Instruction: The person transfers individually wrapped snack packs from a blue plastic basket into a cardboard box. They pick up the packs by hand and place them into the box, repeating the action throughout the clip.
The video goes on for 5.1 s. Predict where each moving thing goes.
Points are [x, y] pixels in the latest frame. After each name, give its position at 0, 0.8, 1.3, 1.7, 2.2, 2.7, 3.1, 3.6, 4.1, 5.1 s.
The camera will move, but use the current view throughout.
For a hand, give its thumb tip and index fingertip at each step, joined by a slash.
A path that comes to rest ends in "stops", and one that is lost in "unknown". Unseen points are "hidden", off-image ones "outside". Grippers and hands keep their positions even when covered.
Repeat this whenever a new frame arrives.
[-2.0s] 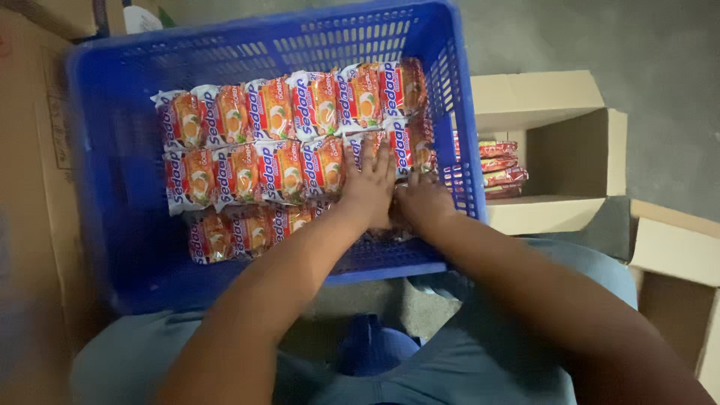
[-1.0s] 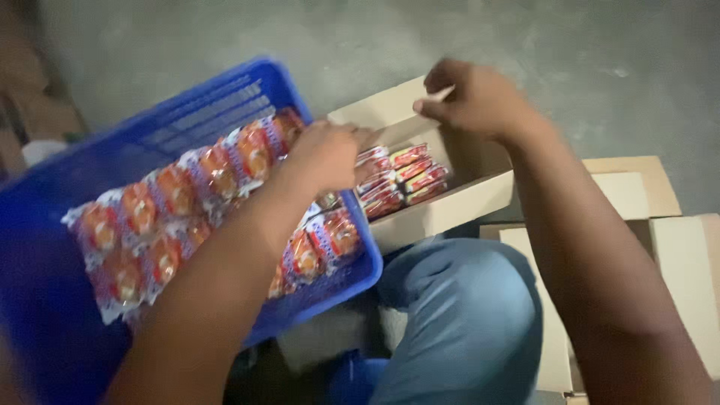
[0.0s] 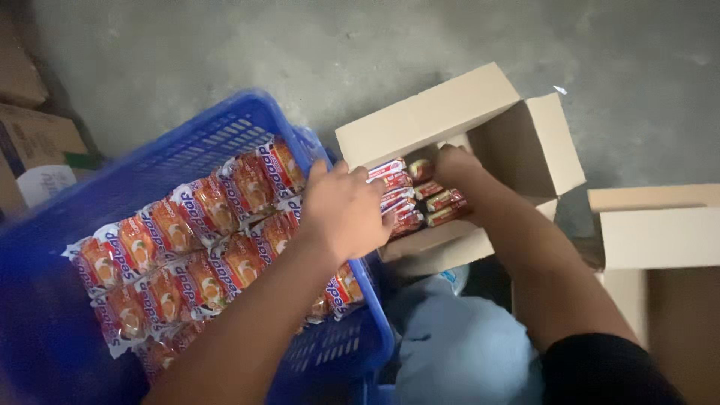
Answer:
orange and white Sedaap noodle pack: [423, 169] [261, 224] [241, 342] [281, 334] [287, 322] [292, 318] [295, 313] [302, 307] stops
orange and white Sedaap noodle pack: [430, 189] [430, 189] [430, 189] [430, 189] [430, 189] [430, 189] [430, 189] [430, 189] [436, 193] [469, 158]
left hand: [391, 214]/[376, 191] [278, 213]/[217, 139] [237, 319]/[225, 276] [261, 304]/[274, 263] [266, 311]/[269, 255] [283, 326]/[270, 257] [279, 314]/[268, 253] [341, 238]/[350, 205] [391, 219]/[390, 195] [382, 212]/[384, 191]
right hand: [426, 169]/[438, 163] [316, 264]/[329, 151] [299, 364]/[269, 304] [324, 347]/[291, 305] [295, 303]/[291, 296] [308, 318]/[295, 297] [314, 316]/[298, 286] [409, 228]/[409, 214] [449, 187]/[449, 181] [491, 174]/[483, 155]

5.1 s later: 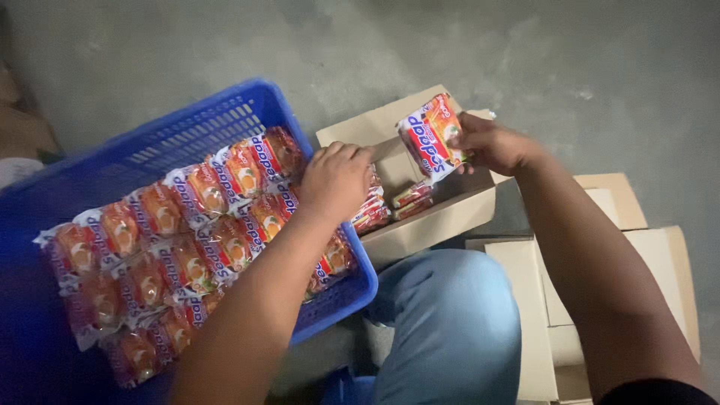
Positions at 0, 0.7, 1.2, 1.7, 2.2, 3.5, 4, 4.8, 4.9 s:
orange and white Sedaap noodle pack: [433, 137] [207, 256] [218, 315] [245, 302] stops
orange and white Sedaap noodle pack: [412, 195] [412, 195] [412, 195] [412, 195] [412, 195] [412, 195] [408, 195] [408, 174] [418, 171]
left hand: [369, 174]/[370, 159] [197, 258]/[195, 237] [208, 308]/[195, 279] [230, 319]/[229, 305] [240, 323]/[234, 297] [388, 208]/[387, 180] [384, 201]/[373, 185] stops
right hand: [450, 146]/[443, 136] [219, 277]/[226, 233] [239, 339]/[217, 298] [255, 303]/[246, 288] [242, 269]/[237, 255] [443, 133]/[447, 100] [419, 185]/[419, 183] [418, 172]/[423, 169] [426, 164]/[431, 168]

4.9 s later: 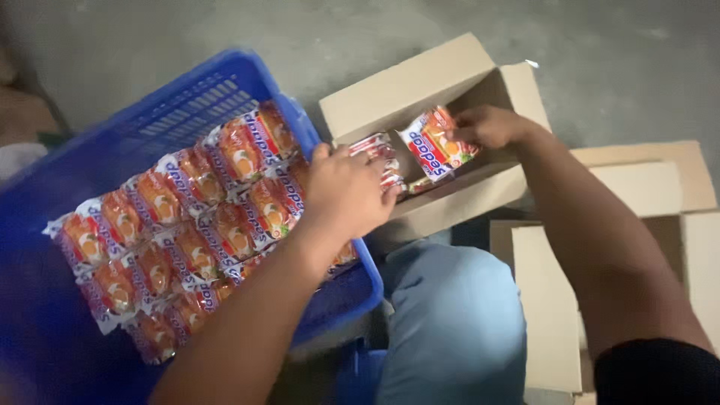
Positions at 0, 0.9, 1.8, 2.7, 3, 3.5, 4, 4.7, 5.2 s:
orange and white Sedaap noodle pack: [438, 142] [178, 302] [212, 305] [218, 311] [214, 301] stops
orange and white Sedaap noodle pack: [425, 185] [425, 185] [425, 185] [425, 185] [425, 185] [425, 185] [425, 185] [421, 186] [446, 133]
left hand: [395, 191]/[378, 172] [177, 320]/[136, 264] [190, 327]/[193, 320] [195, 336]/[205, 328] [176, 326]/[179, 317] [271, 271]/[277, 232] [390, 185]/[382, 167] [383, 183]/[378, 170] [380, 182]/[374, 169]
right hand: [446, 135]/[453, 137] [188, 343]/[183, 290] [221, 312]/[201, 282] [221, 326]/[199, 299] [219, 302]/[200, 268] [377, 221]/[364, 181] [449, 175]/[462, 163] [436, 184]/[437, 180] [476, 136]/[464, 140]

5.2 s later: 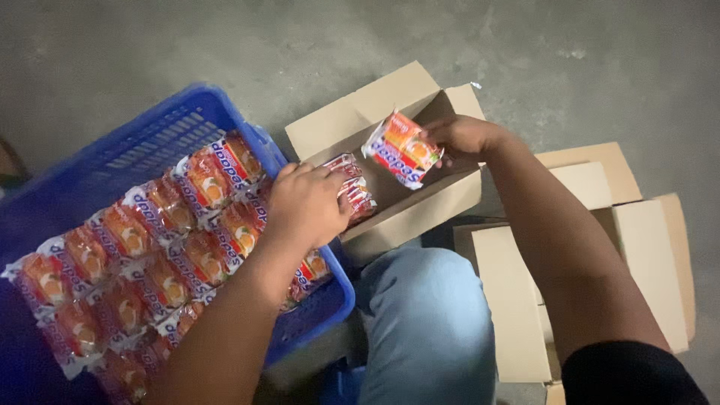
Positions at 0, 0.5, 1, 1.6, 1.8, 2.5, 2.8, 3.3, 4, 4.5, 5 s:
orange and white Sedaap noodle pack: [403, 149] [332, 200] [74, 365] [127, 385] [140, 378] [154, 374] stops
orange and white Sedaap noodle pack: hidden hidden hidden hidden hidden hidden hidden hidden [360, 212] [375, 180] [217, 227]
left hand: [345, 197]/[339, 185] [331, 249]/[325, 230] [109, 348]/[59, 304] [147, 374]/[115, 356] [152, 367]/[122, 355] [158, 372]/[150, 359] [128, 350]/[124, 346] [336, 223]/[337, 210] [330, 210]/[338, 202] [326, 218]/[325, 197] [184, 280]/[118, 231]
right hand: [429, 150]/[419, 154] [385, 163]/[365, 165] [137, 333]/[127, 319] [151, 390]/[128, 355] [163, 392]/[135, 367] [178, 384]/[153, 367] [237, 346]/[205, 324] [398, 200]/[403, 185] [371, 223]/[371, 209] [414, 180]/[409, 183] [305, 228]/[294, 235]

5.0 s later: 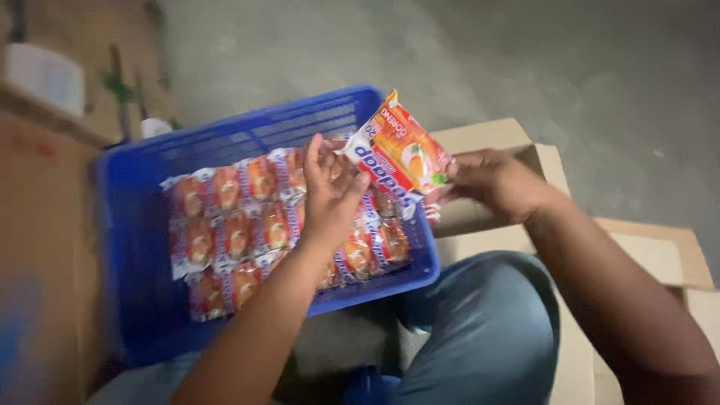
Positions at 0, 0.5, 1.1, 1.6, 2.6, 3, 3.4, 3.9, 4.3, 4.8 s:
orange and white Sedaap noodle pack: [396, 152] [250, 231] [193, 301] [191, 297] [208, 298] [194, 298] stops
left hand: [367, 177]/[323, 142] [243, 235]/[230, 209] [194, 271]/[193, 278] [193, 280]/[200, 282] [204, 282]/[202, 266] [246, 277]/[236, 243] [443, 205]/[449, 179] [456, 205]/[451, 174] [453, 211]/[444, 187] [452, 207]/[445, 185]
right hand: [447, 176]/[432, 183] [293, 261]/[285, 200] [211, 305]/[198, 280] [217, 286]/[215, 267] [379, 201]/[390, 171] [420, 174]/[429, 151] [594, 124]/[592, 109] [545, 113]/[533, 123] [426, 219]/[426, 215] [420, 217]/[424, 217]

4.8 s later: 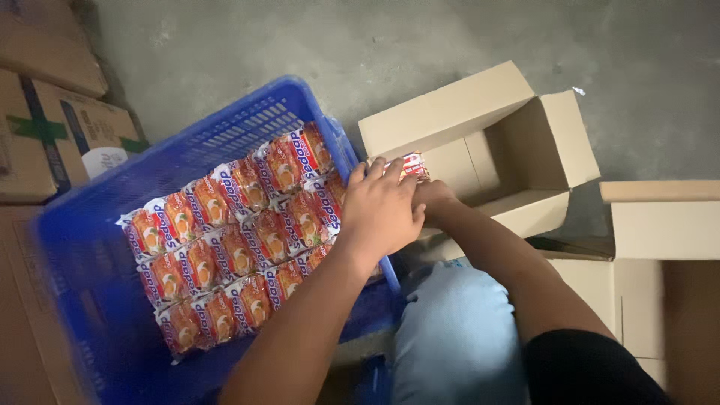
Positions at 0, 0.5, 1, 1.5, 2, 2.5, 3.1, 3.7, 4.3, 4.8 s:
orange and white Sedaap noodle pack: hidden [459, 162] [344, 246] [265, 206] [312, 149] [321, 142] [305, 144] stops
orange and white Sedaap noodle pack: hidden hidden hidden hidden hidden hidden hidden [426, 182] [433, 179] [441, 176]
left hand: [423, 206]/[414, 178] [424, 201]/[423, 160] [310, 279]/[285, 198] [258, 217]/[244, 192] [313, 159]/[305, 152] [310, 150]/[303, 143] [330, 163]/[330, 146] [418, 185]/[407, 164] [416, 182]/[405, 168] [429, 184]/[410, 138]
right hand: [405, 202]/[412, 199] [470, 155]/[467, 141] [344, 227]/[348, 188] [297, 204]/[309, 172] [308, 277]/[303, 250] [336, 259]/[328, 236] [342, 175]/[342, 159] [433, 179]/[442, 173] [416, 190]/[415, 183] [448, 166]/[435, 153]

